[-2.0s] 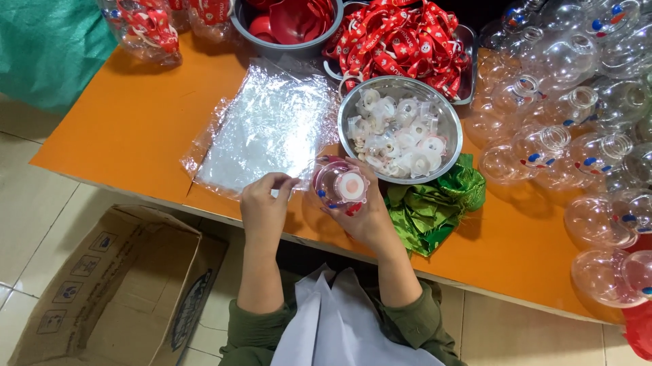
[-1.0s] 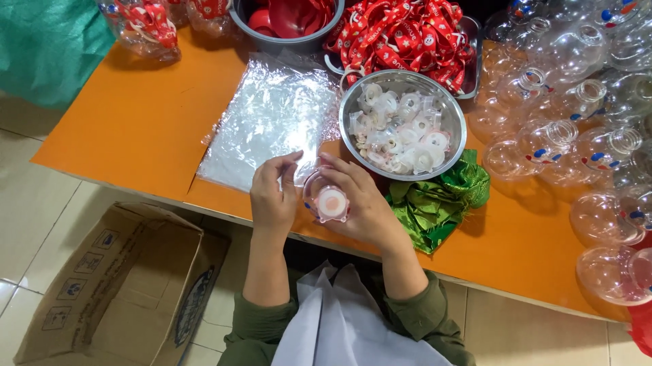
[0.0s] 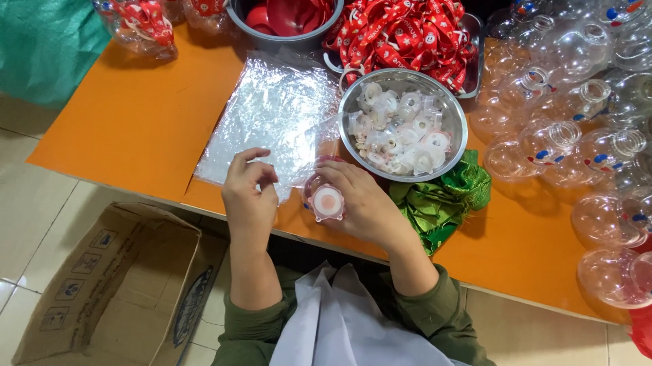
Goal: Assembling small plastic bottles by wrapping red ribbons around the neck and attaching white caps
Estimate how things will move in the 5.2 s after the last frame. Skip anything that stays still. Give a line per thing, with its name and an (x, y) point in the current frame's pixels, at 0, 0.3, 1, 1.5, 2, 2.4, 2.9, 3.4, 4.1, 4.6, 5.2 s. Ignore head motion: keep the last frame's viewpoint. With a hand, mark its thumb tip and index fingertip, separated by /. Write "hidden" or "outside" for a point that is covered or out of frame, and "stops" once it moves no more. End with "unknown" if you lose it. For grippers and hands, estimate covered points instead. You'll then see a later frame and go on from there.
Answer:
clear snowman bottle with white cap and red base: (325, 196) (333, 200) (399, 188) (383, 179) (383, 183) (396, 179) (392, 186) (388, 189) (379, 195) (390, 196) (390, 199)
clear plastic bag: (285, 122) (288, 122) (303, 126) (311, 125) (318, 127) (331, 128) (339, 126) (349, 120) (366, 115) (374, 108) (364, 104)
left hand: (265, 176)/(271, 183) (272, 172)/(282, 156) (311, 173)/(312, 163) (327, 174)/(330, 168) (336, 181)/(354, 171) (361, 191)/(392, 189) (353, 165)/(352, 160) (336, 161)/(350, 159) (333, 168)/(365, 130) (365, 181)/(393, 170) (374, 185)/(397, 168)
right hand: (314, 222)/(312, 170) (318, 224)/(321, 174) (433, 202)/(436, 163) (429, 187)/(400, 163) (411, 199)/(407, 166) (410, 206)/(440, 171) (383, 214)/(433, 180) (370, 217)/(426, 183) (354, 222)/(413, 189) (357, 216)/(419, 190) (352, 224)/(412, 200)

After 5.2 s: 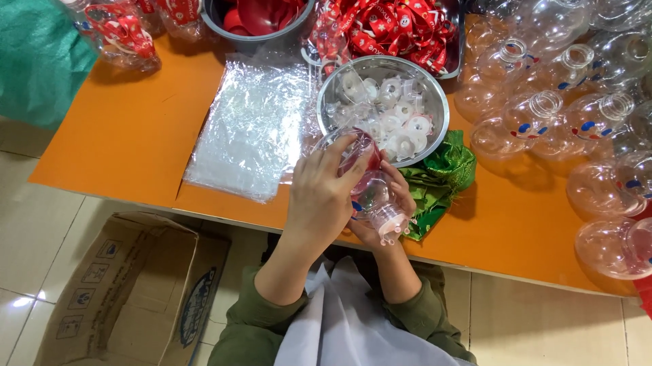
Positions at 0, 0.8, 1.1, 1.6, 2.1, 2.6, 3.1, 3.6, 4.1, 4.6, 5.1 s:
clear snowman bottle with white cap and red base: (369, 185) (381, 179) (370, 182) (372, 181) (375, 179) (370, 183) (373, 180) (383, 172) (374, 173) (332, 164) (329, 158)
clear plastic bag: (331, 91) (327, 91) (309, 94) (305, 98) (301, 97) (296, 103) (301, 103) (318, 106) (318, 117) (318, 149) (320, 148)
left hand: (351, 173)/(371, 153) (321, 190)/(278, 177) (296, 172)/(315, 134) (305, 176)/(329, 147) (339, 169)/(330, 154) (334, 169)/(325, 158) (336, 179)/(329, 165) (345, 183)/(316, 161) (287, 175)/(319, 143) (284, 172)/(304, 146) (311, 171)/(317, 149)
right hand: (334, 213)/(390, 184) (355, 213)/(426, 191) (353, 216)/(422, 188) (343, 217)/(415, 187) (360, 209)/(425, 182) (359, 217)/(420, 188) (361, 213)/(424, 187) (371, 206)/(438, 189) (366, 211)/(427, 181) (345, 211)/(382, 164) (338, 194)/(366, 176)

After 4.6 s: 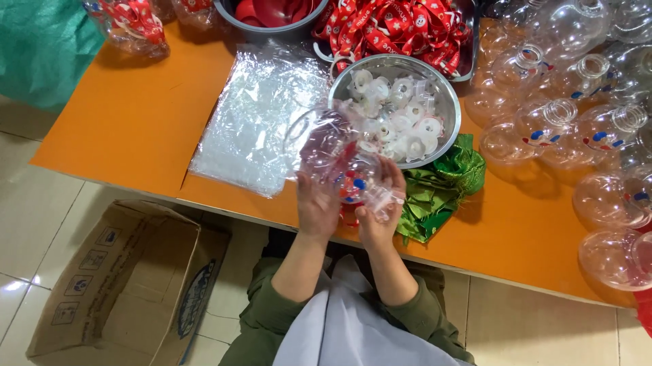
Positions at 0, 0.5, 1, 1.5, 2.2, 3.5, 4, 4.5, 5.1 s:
clear snowman bottle with white cap and red base: (344, 163) (343, 157) (360, 159) (362, 161) (356, 165) (356, 156) (338, 158) (352, 156) (359, 159)
clear plastic bag: (331, 147) (333, 147) (344, 147) (343, 148) (339, 149) (350, 154) (351, 173) (370, 175) (364, 170)
left hand: (295, 169)/(315, 143) (323, 169)/(329, 147) (349, 181)/(307, 153) (326, 183)/(316, 125) (317, 148)/(326, 134) (338, 190)/(298, 174) (321, 164)/(309, 139) (350, 181)/(342, 153) (303, 169)/(331, 149)
right hand: (356, 211)/(394, 165) (349, 193)/(378, 177) (355, 193)/(385, 177) (350, 192)/(378, 178) (341, 193)/(368, 179) (354, 190)/(385, 177) (347, 201)/(380, 184) (361, 193)/(393, 178) (361, 197)/(397, 180)

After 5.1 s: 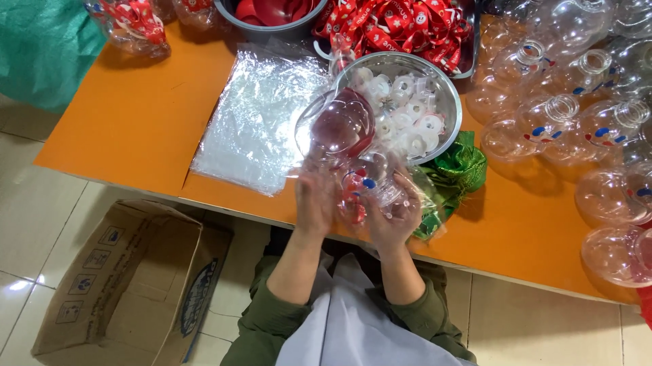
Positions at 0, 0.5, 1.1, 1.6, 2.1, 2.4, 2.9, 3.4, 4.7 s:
clear snowman bottle with white cap and red base: (351, 153) (342, 152) (286, 149) (293, 157) (284, 140) (286, 150) (286, 150) (301, 145) (308, 143)
clear plastic bag: (362, 166) (359, 173) (315, 165) (310, 156) (306, 137) (293, 142) (301, 145) (315, 145) (325, 147)
left hand: (299, 165)/(328, 145) (313, 161)/(331, 135) (270, 148)/(305, 136) (283, 167)/(316, 148) (292, 164)/(327, 157) (317, 180)/(362, 183) (298, 180)/(253, 141) (317, 195)/(282, 126) (336, 182)/(287, 133)
right hand: (359, 193)/(394, 176) (356, 197)/(389, 182) (368, 197)/(382, 184) (317, 201)/(320, 190) (322, 160)/(322, 162) (317, 169)/(318, 166) (326, 166)/(326, 166) (314, 124)/(308, 92) (319, 157)/(313, 119)

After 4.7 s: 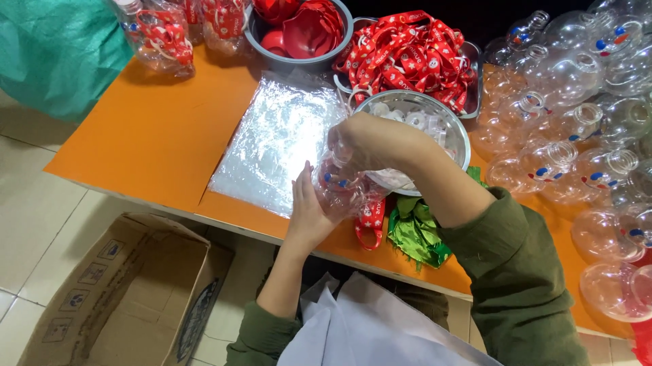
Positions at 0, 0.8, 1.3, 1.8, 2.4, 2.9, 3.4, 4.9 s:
red patterned ribbon strap: (371, 218) (371, 218) (371, 218) (371, 218) (371, 218) (381, 225) (401, 226) (392, 232)
left hand: (355, 214)/(310, 164) (361, 201)/(305, 178) (359, 203)/(307, 184) (359, 208)/(305, 189) (347, 225)/(352, 228) (369, 226)/(372, 221) (368, 225)/(373, 218) (371, 216)/(368, 208)
right hand: (341, 189)/(335, 153) (334, 191)/(326, 160) (341, 177)/(323, 144) (396, 138)/(392, 134) (378, 213)/(384, 208) (370, 221)/(379, 210) (387, 219)/(395, 208) (395, 212)/(399, 202)

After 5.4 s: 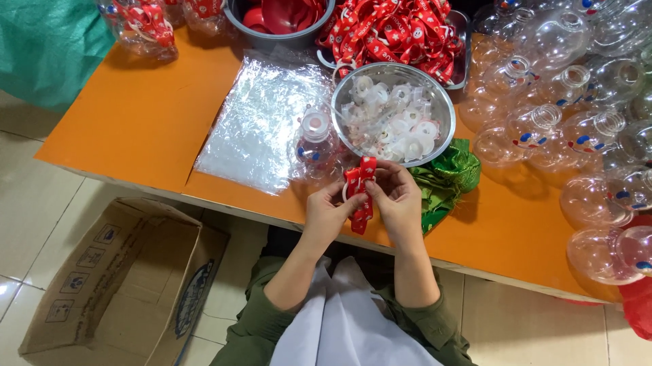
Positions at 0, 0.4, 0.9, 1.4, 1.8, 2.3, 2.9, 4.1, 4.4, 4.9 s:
clear plastic bag: (323, 145) (323, 145) (323, 145) (318, 159) (320, 153) (324, 153) (321, 153) (321, 146) (323, 144) (328, 138)
red patterned ribbon strap: (360, 192) (345, 187) (357, 173) (367, 59) (368, 80) (344, 114) (341, 148) (341, 140) stops
left hand: (368, 195)/(360, 186) (347, 186)/(338, 177) (326, 175)/(324, 167) (336, 112)/(329, 86) (348, 128)/(330, 112) (346, 122)/(340, 120) (340, 123)/(338, 121) (335, 116)/(328, 111) (328, 111)/(326, 98) (287, 102)/(268, 55)
right hand: (363, 181)/(374, 161) (343, 201)/(346, 191) (373, 185)/(382, 174) (403, 67)/(400, 48) (392, 78)/(384, 68) (362, 110)/(350, 107) (357, 129)/(355, 127) (353, 58)/(347, 70) (372, 136)/(381, 73) (365, 115)/(371, 113)

